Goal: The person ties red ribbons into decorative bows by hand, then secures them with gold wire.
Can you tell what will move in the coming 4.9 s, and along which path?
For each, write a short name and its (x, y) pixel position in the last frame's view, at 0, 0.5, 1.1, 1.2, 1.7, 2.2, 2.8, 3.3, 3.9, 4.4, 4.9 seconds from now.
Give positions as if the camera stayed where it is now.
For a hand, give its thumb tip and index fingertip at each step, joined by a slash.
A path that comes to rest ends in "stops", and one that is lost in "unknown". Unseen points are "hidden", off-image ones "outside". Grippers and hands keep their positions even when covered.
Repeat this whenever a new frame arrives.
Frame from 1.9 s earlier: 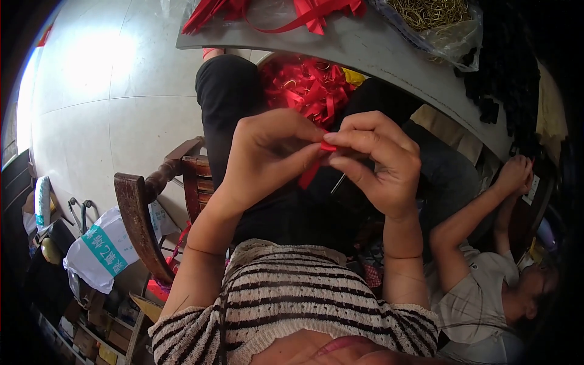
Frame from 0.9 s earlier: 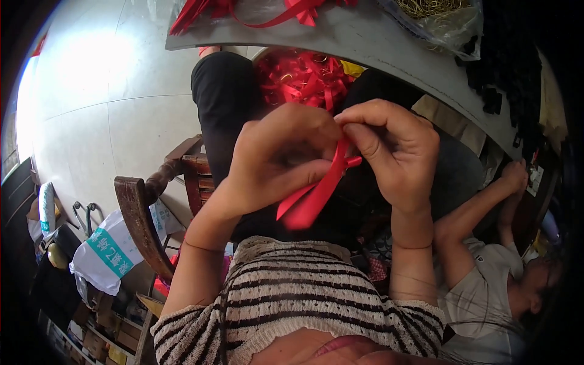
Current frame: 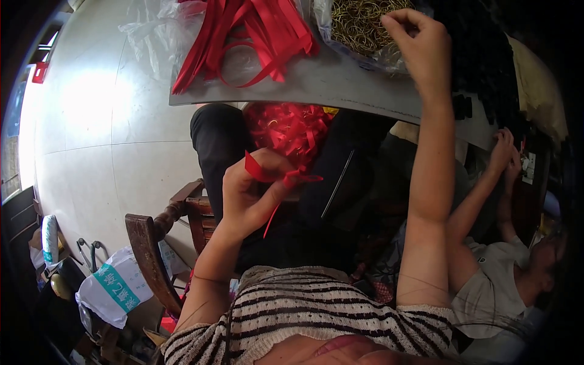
red ribbon: (294, 175) (299, 167) (320, 187) (319, 189) (300, 168) (301, 161) (310, 214) (314, 208) (316, 190) (318, 177) (314, 175)
gold wire ring: hidden hidden (324, 151) (336, 158) (318, 164) (316, 184) (314, 202) (320, 190) (309, 179) (310, 171) (310, 170)
left hand: (293, 179)/(293, 172) (295, 172)/(296, 164) (316, 190)/(322, 175) (317, 191)/(318, 178) (299, 167)/(301, 156) (301, 161)/(301, 152) (310, 221)/(309, 206) (302, 210)/(297, 205) (302, 193)/(310, 187) (311, 184)/(306, 178) (309, 187)/(306, 181)
right hand: (375, 22)/(381, 19) (381, 22)/(384, 24) (338, 152)/(332, 143) (344, 159)/(341, 148) (329, 161)/(329, 156) (321, 171)/(319, 157) (314, 215)/(321, 210) (320, 208)/(326, 205) (328, 182)/(312, 165) (320, 171)/(327, 172) (320, 167)/(326, 168)

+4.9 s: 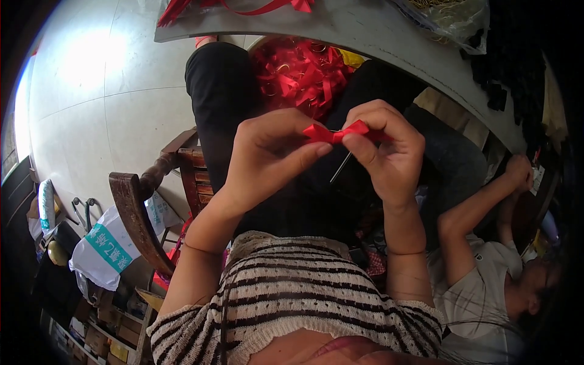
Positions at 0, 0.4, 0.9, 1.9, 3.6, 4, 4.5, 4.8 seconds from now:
red ribbon: (336, 136) (335, 142) (336, 150) (322, 111) hidden hidden hidden hidden
gold wire ring: (332, 130) (333, 129) (334, 145) (318, 100) hidden hidden hidden hidden
red ribbon: (261, 10) (261, 10) (261, 10) (261, 10) (357, 138) (297, 147) (323, 138) (335, 116)
left hand: (327, 150)/(324, 142) (328, 152)/(321, 145) (319, 154)/(311, 157) (325, 132)/(322, 116) (350, 138)/(344, 136) (296, 97)/(313, 97) (321, 123)/(328, 115) (320, 123)/(339, 122)
right hand: (346, 128)/(351, 129) (343, 134)/(344, 140) (354, 141)/(355, 145) (349, 74)/(349, 72) (364, 134)/(365, 122) (303, 206)/(295, 204) (329, 112)/(342, 103) (360, 84)/(376, 76)

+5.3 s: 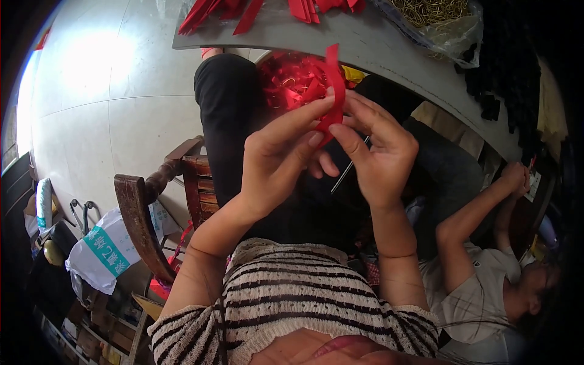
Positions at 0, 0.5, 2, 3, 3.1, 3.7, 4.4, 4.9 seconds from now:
red ribbon: (334, 111) (337, 133) (322, 151) (329, 137) (329, 137) (360, 101) (341, 121) (356, 169)
gold wire ring: hidden hidden hidden hidden hidden (391, 60) (357, 153) (365, 147)
left hand: (321, 135)/(328, 98) (332, 163)/(332, 117) (326, 153)/(326, 141) (332, 144)/(332, 133) (335, 143)/(335, 133) (373, 115)/(370, 98) (348, 111)/(345, 104) (357, 168)/(361, 153)
right hand: (333, 130)/(341, 101) (348, 144)/(349, 133) (351, 156)/(350, 145) (454, 2)/outside (454, 1)/(456, 1) (406, 75)/(408, 62) (377, 166)/(373, 160) (372, 133)/(369, 125)

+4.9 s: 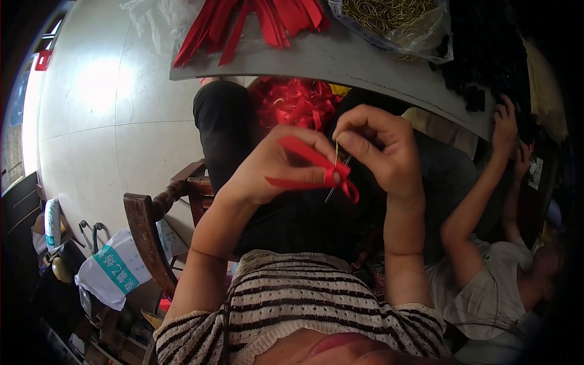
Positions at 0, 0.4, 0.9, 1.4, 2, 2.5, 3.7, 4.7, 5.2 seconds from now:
red ribbon: (335, 173) (324, 140) (328, 169) (327, 154) (345, 163) (334, 144) (333, 153) (330, 135) (330, 146)
gold wire ring: (337, 151) (337, 154) (337, 158) (340, 138) (341, 142) hidden hidden hidden hidden
left hand: (333, 172)/(337, 158) (322, 145)/(320, 132) (325, 178)/(330, 159) (323, 155)/(319, 148) (325, 160)/(331, 153) (324, 143)/(318, 143) (325, 161)/(307, 165) (323, 145)/(322, 136) (331, 150)/(326, 142)
right hand: (341, 138)/(339, 132) (341, 155)/(342, 141) (331, 168)/(342, 165) (335, 152)/(344, 151) (354, 129)/(336, 114) (340, 141)/(347, 140) (344, 143)/(349, 142) (313, 175)/(306, 158) (334, 146)/(344, 132)

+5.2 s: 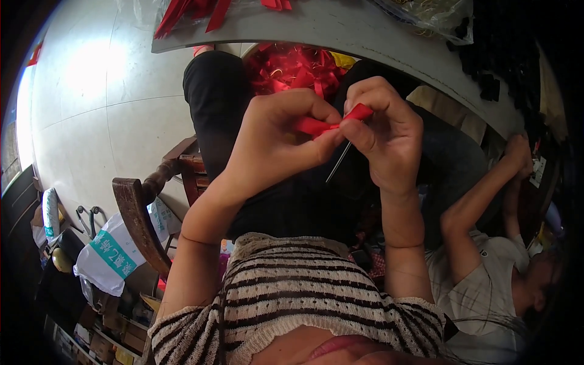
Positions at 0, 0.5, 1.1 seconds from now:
red ribbon: (336, 126) (336, 146) (330, 143)
left hand: (337, 130)/(330, 120) (330, 140)/(319, 155) (325, 154)/(323, 142)
right hand: (341, 126)/(352, 111) (343, 139)/(348, 133) (335, 138)/(339, 136)

